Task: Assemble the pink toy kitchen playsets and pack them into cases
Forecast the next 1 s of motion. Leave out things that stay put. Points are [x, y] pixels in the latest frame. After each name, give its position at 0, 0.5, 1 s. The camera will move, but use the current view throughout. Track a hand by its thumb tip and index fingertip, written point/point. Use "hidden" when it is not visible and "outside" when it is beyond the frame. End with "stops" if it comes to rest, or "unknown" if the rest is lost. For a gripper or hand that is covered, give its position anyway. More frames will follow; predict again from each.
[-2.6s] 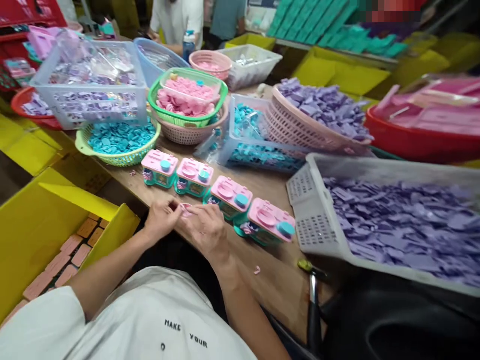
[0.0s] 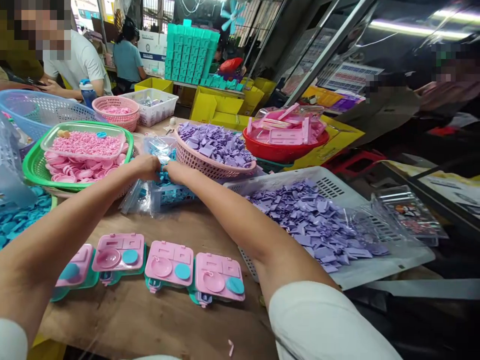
right hand: [170, 176]/[165, 174] [171, 190]/[169, 181] [171, 192]/[167, 187]

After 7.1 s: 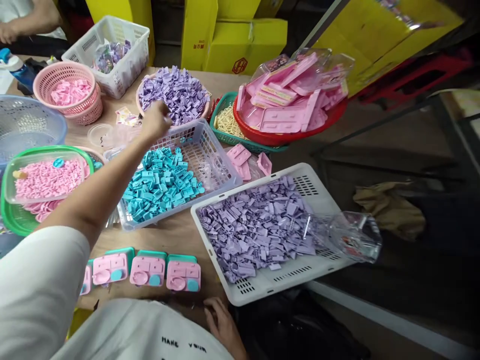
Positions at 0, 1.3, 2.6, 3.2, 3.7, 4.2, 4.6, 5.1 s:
teal plastic toy part: hidden hidden [250, 250] [217, 316] [208, 309] [213, 300] [206, 352] [182, 278]
teal plastic toy part: hidden hidden [224, 219] [212, 282] stops
teal plastic toy part: hidden hidden [204, 293] [186, 294] stops
left hand: [168, 125]/[169, 122] [176, 162]/[176, 158] [196, 307]/[197, 294] [172, 307]/[169, 296] [167, 301]/[169, 295] [158, 299]/[164, 299] outside/[209, 344] [189, 272]/[185, 269]

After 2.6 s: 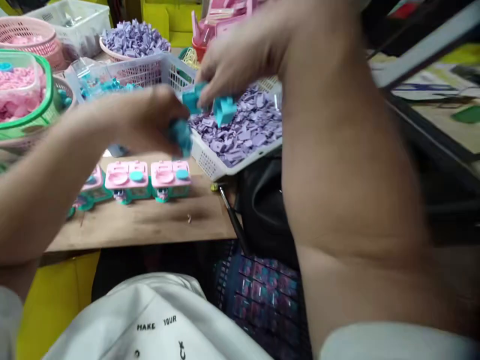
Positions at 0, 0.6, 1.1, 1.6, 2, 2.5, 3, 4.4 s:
teal plastic toy part: [223, 108] [211, 214] [201, 216] [205, 206] [197, 204] [160, 163] [161, 165] [161, 170]
teal plastic toy part: [193, 98] [200, 193] [200, 193] [200, 193] [200, 193] [200, 193] [200, 193] [126, 136]
teal plastic toy part: [181, 137] [173, 212] stops
left hand: [174, 150]/[173, 141] [156, 224]/[152, 210] [150, 220]/[152, 216] [139, 222]/[145, 212] [192, 220]/[198, 198] [168, 160]/[162, 157] [164, 161]/[159, 161] [134, 161]/[129, 160]
right hand: [194, 43]/[208, 82] [202, 211]/[200, 204] [191, 211]/[191, 212] [209, 213]/[204, 208] [208, 204]/[201, 208] [163, 160]/[159, 154] [164, 162]/[159, 157] [125, 147]/[117, 132]

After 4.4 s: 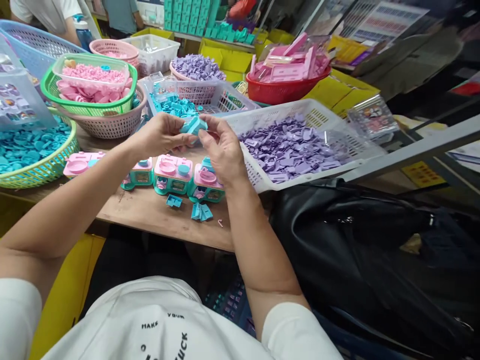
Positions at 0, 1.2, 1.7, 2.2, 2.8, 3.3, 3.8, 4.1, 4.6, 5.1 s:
teal plastic toy part: [193, 125] [167, 155] stops
teal plastic toy part: [174, 201] [177, 201] [150, 163] [128, 153] [129, 154] [125, 148] stops
teal plastic toy part: [205, 212] [205, 212] [205, 212] [205, 212] [205, 212] [205, 212] [199, 206] [182, 212] [179, 216] [89, 152]
left hand: [199, 145]/[190, 145] [170, 202]/[172, 200] [145, 163]/[141, 169] [128, 150]/[124, 152] [126, 150]/[124, 153] unknown
right hand: [196, 131]/[189, 119] [190, 160]/[184, 157] [146, 169]/[139, 159] [128, 153]/[125, 150] [127, 155]/[126, 151] [145, 152]/[141, 144] [206, 215]/[197, 210] [178, 215]/[178, 209] [170, 216]/[176, 213] [86, 157]/[84, 152]

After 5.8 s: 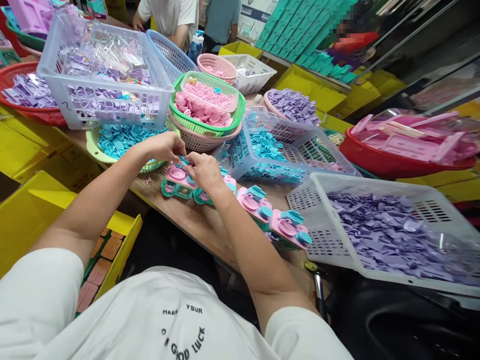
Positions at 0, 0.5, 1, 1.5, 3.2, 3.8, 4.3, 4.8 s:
teal plastic toy part: [184, 161] [191, 151] stops
handful of purple toy parts: hidden hidden hidden hidden [374, 187] [390, 186] [421, 172] [407, 205]
left hand: [183, 164]/[185, 159] [199, 149]/[186, 147] [375, 179]/[358, 177] [359, 209]/[361, 212] [390, 182]/[393, 182] [410, 185]/[410, 186] [464, 168]/[457, 169] [444, 209]/[425, 207]
right hand: [186, 166]/[186, 160] [193, 155]/[193, 145] [398, 220]/[397, 217] [371, 220]/[363, 215] [364, 213]/[362, 209] [408, 191]/[392, 190] [365, 196]/[361, 197] [431, 208]/[441, 223]

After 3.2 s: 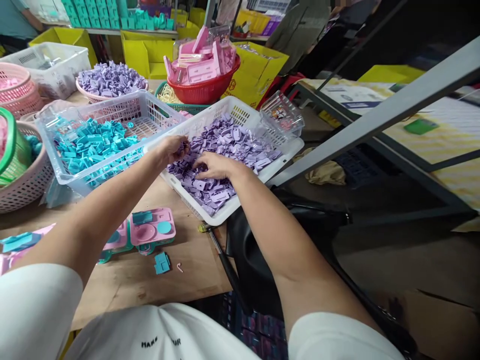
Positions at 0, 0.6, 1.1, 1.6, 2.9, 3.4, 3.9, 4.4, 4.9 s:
handful of purple toy parts: [185, 148] [187, 143] [155, 146] [158, 189] hidden hidden [103, 295] [70, 317] [79, 304]
purple plastic toy part: hidden hidden hidden hidden hidden hidden hidden [99, 323] [115, 326]
left hand: [189, 137]/[187, 138] [195, 134]/[193, 137] [169, 128]/[166, 132] [174, 178]/[165, 184] [138, 250]/[147, 239] [153, 243]/[158, 237] [111, 258]/[112, 273] [71, 299]/[92, 293] [91, 297]/[96, 302]
right hand: [197, 170]/[195, 167] [197, 140]/[192, 144] [185, 159]/[184, 161] [183, 170]/[198, 174] [162, 214]/[158, 215] [164, 213]/[160, 213] [97, 304]/[102, 297] [90, 293]/[89, 281] [117, 316]/[110, 309]

